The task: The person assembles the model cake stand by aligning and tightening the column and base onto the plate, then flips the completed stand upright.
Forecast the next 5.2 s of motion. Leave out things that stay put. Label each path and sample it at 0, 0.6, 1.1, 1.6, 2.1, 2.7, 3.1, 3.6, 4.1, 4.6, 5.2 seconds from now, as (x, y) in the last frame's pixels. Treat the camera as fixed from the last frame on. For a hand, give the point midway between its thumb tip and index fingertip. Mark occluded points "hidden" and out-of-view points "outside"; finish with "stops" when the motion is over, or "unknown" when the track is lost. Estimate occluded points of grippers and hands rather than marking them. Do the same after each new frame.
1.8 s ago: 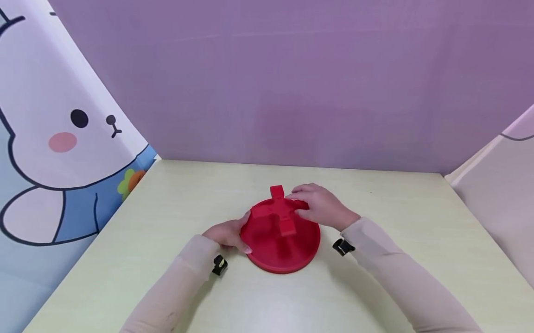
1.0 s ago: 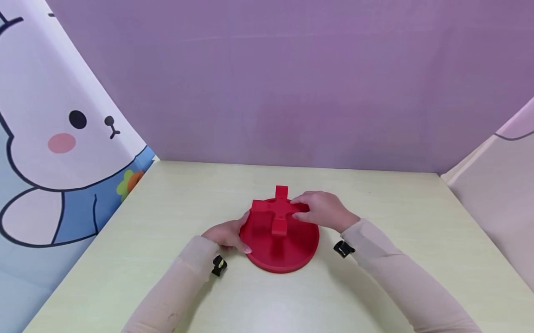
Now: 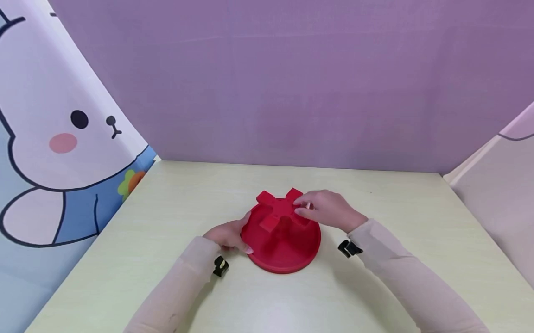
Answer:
left hand: (252, 231) (253, 231) (253, 231) (253, 231) (253, 231) (253, 232) (253, 231) (254, 231) (252, 232) (247, 225) (244, 222)
right hand: (295, 210) (292, 202) (295, 205) (300, 214) (296, 220) (301, 200) (287, 203) (288, 205) (289, 206) (313, 198) (318, 216)

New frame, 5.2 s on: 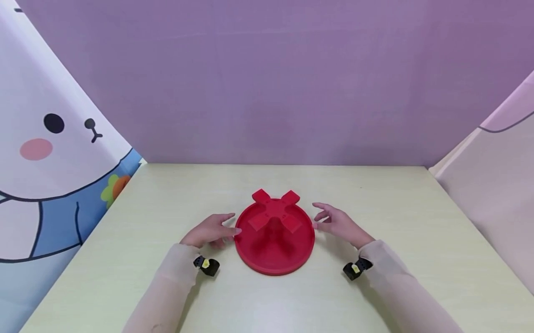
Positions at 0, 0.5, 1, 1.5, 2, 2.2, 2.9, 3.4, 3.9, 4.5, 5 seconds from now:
red round plate: (275, 238) (275, 238) (274, 237) (275, 237) (276, 243) (277, 243) (274, 235) (270, 229) (274, 223) (285, 215) (284, 206)
red cross-shaped base with column: (275, 209) (275, 209) (275, 209) (274, 210) (276, 208) (277, 205) (270, 193) (263, 187) (266, 180) (278, 179) (269, 162)
left hand: (236, 224) (239, 226) (244, 229) (240, 229) (240, 234) (241, 234) (236, 226) (234, 225) (237, 221) (242, 215) (242, 211)
right hand: (311, 214) (309, 226) (305, 231) (303, 232) (307, 234) (310, 234) (314, 224) (306, 222) (309, 214) (322, 210) (323, 213)

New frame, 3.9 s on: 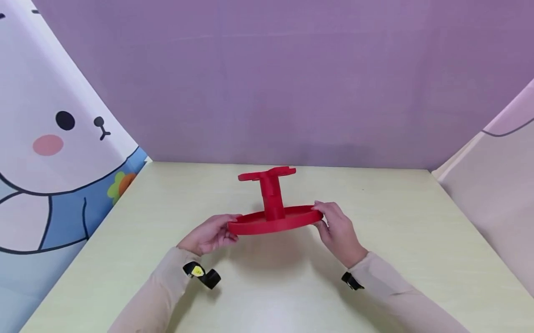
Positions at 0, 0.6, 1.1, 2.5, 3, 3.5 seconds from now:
red round plate: (275, 221) (287, 214) (286, 205) (286, 210) (282, 212) (282, 213)
red cross-shaped base with column: (269, 179) (280, 179) (272, 162) hidden hidden hidden
left hand: (239, 219) (245, 213) (244, 209) (244, 198) stops
right hand: (310, 213) (324, 210) (324, 213) (324, 202) stops

